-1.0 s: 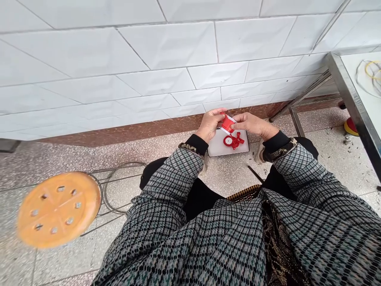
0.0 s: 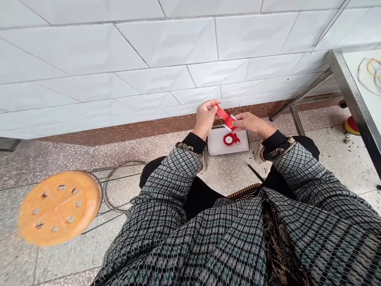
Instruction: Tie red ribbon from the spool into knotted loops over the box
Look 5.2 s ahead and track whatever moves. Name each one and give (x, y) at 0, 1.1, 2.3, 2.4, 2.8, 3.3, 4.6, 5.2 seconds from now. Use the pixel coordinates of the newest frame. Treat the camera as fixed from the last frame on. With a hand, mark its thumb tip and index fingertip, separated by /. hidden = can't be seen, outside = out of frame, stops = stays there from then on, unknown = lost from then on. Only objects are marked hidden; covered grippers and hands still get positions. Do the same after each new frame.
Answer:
white spool of red ribbon: (230, 123) (232, 116) (244, 93) (243, 94) (239, 95) (273, 72) (284, 67) (256, 83)
loose length of red ribbon: (221, 113) (228, 113) (245, 107) (245, 108) (242, 108) (248, 102) (184, 81) (230, 119)
left hand: (218, 107)/(220, 103) (229, 119)/(229, 106) (247, 110)/(245, 110) (247, 110)/(244, 110) (248, 113)/(247, 117) (241, 122)/(239, 122) (165, 93)/(128, 51) (205, 111)/(202, 110)
right hand: (227, 125)/(230, 125) (232, 114)/(230, 116) (246, 94)/(240, 98) (245, 94)/(240, 98) (243, 92)/(239, 98) (282, 69)/(275, 75) (292, 71)/(289, 69) (262, 81)/(259, 87)

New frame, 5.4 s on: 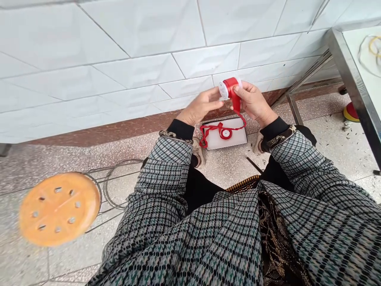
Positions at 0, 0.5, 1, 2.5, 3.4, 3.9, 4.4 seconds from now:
white spool of red ribbon: (230, 88) (234, 82) (236, 86) (224, 112) (225, 109) (228, 107) (231, 106)
loose length of red ribbon: (238, 111) (235, 105) (237, 103) (219, 101) (216, 98) (213, 98) (218, 103)
left hand: (227, 102)/(226, 93) (241, 100)/(238, 99) (239, 106)/(239, 112) (219, 101)/(221, 96) (219, 100)/(222, 95) (225, 106)/(230, 100) (233, 113)/(242, 108)
right hand: (234, 82)/(234, 89) (233, 81)/(234, 89) (240, 76)/(233, 86) (220, 111)/(224, 112) (223, 111)/(227, 113) (224, 102)/(225, 107) (228, 100)/(227, 104)

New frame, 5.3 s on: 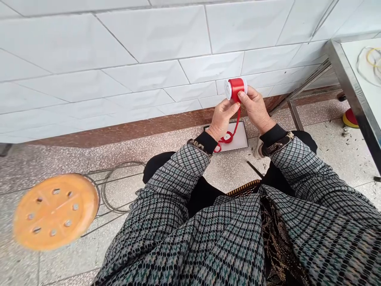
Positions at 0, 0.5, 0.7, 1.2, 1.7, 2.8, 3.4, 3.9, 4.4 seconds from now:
white spool of red ribbon: (236, 88) (238, 92) (238, 94) (239, 95) (236, 104) (232, 116) (232, 108) (233, 107) (239, 87)
loose length of red ribbon: (238, 111) (239, 105) (240, 107) (238, 111) (227, 122) (221, 108) (226, 108) (227, 107) (243, 117)
left hand: (240, 102)/(241, 100) (242, 109)/(238, 112) (242, 112)/(235, 117) (239, 115)/(238, 119) (227, 112)/(228, 119) (218, 100)/(219, 96) (225, 109)/(230, 100) (232, 115)/(239, 110) (228, 102)/(230, 97)
right hand: (237, 89)/(230, 92) (238, 85)/(235, 94) (241, 86)/(237, 95) (239, 85)/(233, 93) (236, 96)/(235, 102) (229, 117)/(233, 120) (229, 108)/(231, 112) (229, 104)/(231, 109) (239, 88)/(235, 93)

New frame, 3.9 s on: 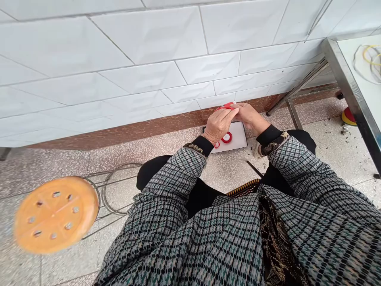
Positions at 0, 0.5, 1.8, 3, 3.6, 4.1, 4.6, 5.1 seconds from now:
white spool of red ribbon: (230, 107) (236, 87) hidden (237, 95) (239, 95) (240, 98) (233, 108) (231, 118)
loose length of red ribbon: (224, 107) (241, 117) (232, 110) (236, 110) (236, 112) (239, 117) (228, 123) (222, 116)
left hand: (230, 115)/(237, 110) (226, 102)/(228, 98) (232, 104)/(235, 108) (240, 115)/(232, 124) (240, 115)/(236, 113) (242, 123)/(237, 130) (229, 116)/(230, 118) (223, 112)/(225, 112)
right hand: (227, 104)/(229, 109) (236, 88)/(233, 94) unknown

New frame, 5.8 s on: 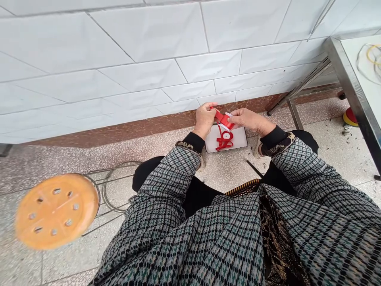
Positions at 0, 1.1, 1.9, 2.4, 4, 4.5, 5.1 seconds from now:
white spool of red ribbon: (228, 121) (227, 116) (241, 100) (242, 85) outside outside (276, 37)
loose length of red ribbon: (218, 115) (220, 110) (233, 106) (247, 116) (303, 101) outside (282, 89)
left hand: (215, 113)/(218, 104) (218, 107)/(216, 99) (230, 118)/(233, 110) (241, 109)/(246, 105) (250, 132)/(248, 130) unknown
right hand: (223, 122)/(227, 125) (225, 117)/(226, 120) (236, 105)/(237, 106) (244, 93)/(236, 93) outside outside/(376, 5) (297, 37)/(267, 42)

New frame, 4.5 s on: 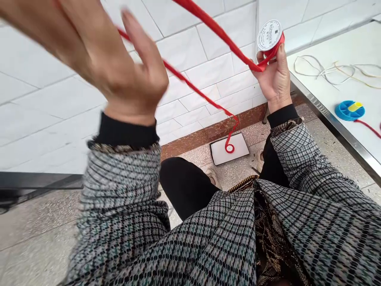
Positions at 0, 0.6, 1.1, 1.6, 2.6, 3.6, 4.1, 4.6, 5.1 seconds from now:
white spool of red ribbon: (271, 39) (211, 74) (211, 86) (212, 90) (218, 111) (220, 118) (219, 117) (220, 112) (220, 108)
loose length of red ribbon: (205, 20) (227, 97) (216, 102) (218, 105) (214, 122) (210, 112) (211, 111) (209, 111) (219, 114)
right hand: (280, 44)/(267, 39) (216, 72)/(213, 76) (210, 88)/(212, 92) (211, 88)/(214, 92) (219, 108)/(218, 109) (217, 120)/(220, 120) (220, 120)/(221, 121) (215, 112)/(217, 113) (218, 108)/(219, 109)

